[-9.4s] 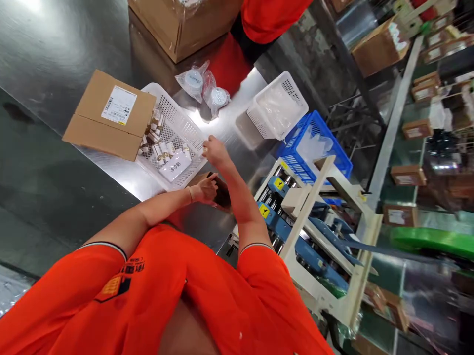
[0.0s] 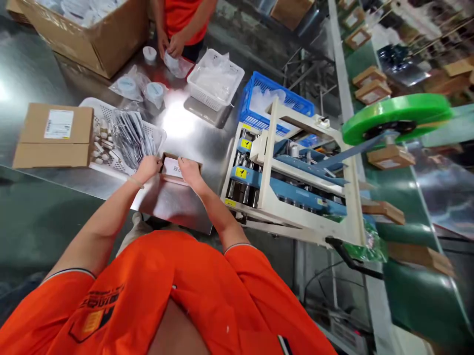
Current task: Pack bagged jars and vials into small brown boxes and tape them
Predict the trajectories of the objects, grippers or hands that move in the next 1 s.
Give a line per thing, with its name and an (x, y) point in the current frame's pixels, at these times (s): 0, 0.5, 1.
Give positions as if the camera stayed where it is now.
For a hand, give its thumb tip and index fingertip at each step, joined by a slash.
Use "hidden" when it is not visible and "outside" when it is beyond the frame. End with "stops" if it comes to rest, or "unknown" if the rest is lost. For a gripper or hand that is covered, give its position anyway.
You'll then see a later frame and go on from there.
left hand: (160, 165)/(160, 168) (173, 164)/(168, 167) (177, 173)/(173, 171)
right hand: (183, 164)/(180, 163) (192, 170)/(197, 170) (173, 160)/(183, 161)

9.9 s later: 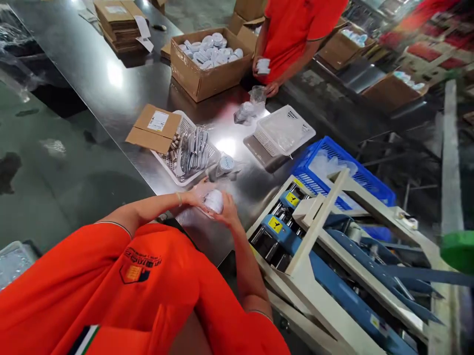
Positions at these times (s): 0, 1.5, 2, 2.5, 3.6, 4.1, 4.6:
small brown cardboard box: (210, 212) (217, 204) (218, 204) (219, 204) (215, 202) stops
white instruction packet: hidden hidden hidden hidden (240, 143) (207, 193) (216, 201)
small vial with white label: hidden hidden hidden (211, 172) (220, 209) hidden hidden
left hand: (210, 209)/(217, 189) (211, 213)/(209, 209) unknown
right hand: (210, 212)/(215, 193) (217, 147)/(216, 152) (171, 160)/(172, 160) (214, 174)/(213, 175) (249, 144)/(242, 144) (214, 193)/(208, 192) (227, 208)/(228, 207)

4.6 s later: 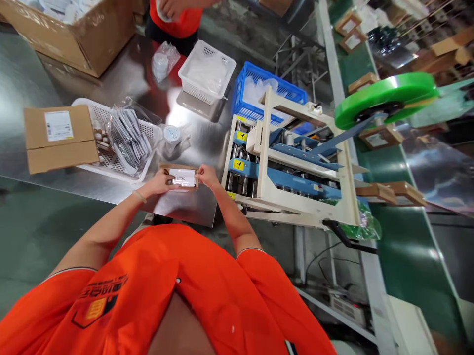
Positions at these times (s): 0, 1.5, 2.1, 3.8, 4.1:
small brown cardboard box: (180, 177) (208, 156) (255, 142) hidden hidden
small brown cardboard box: (61, 137) (61, 137) (61, 137) (187, 184) (188, 192)
left hand: (181, 186)/(173, 182) (205, 161)/(200, 144) (235, 156)/(238, 140) unknown
right hand: (195, 178)/(196, 176) (203, 184)/(212, 178) (209, 188)/(208, 184) (208, 186)/(201, 187) (195, 205)/(193, 207)

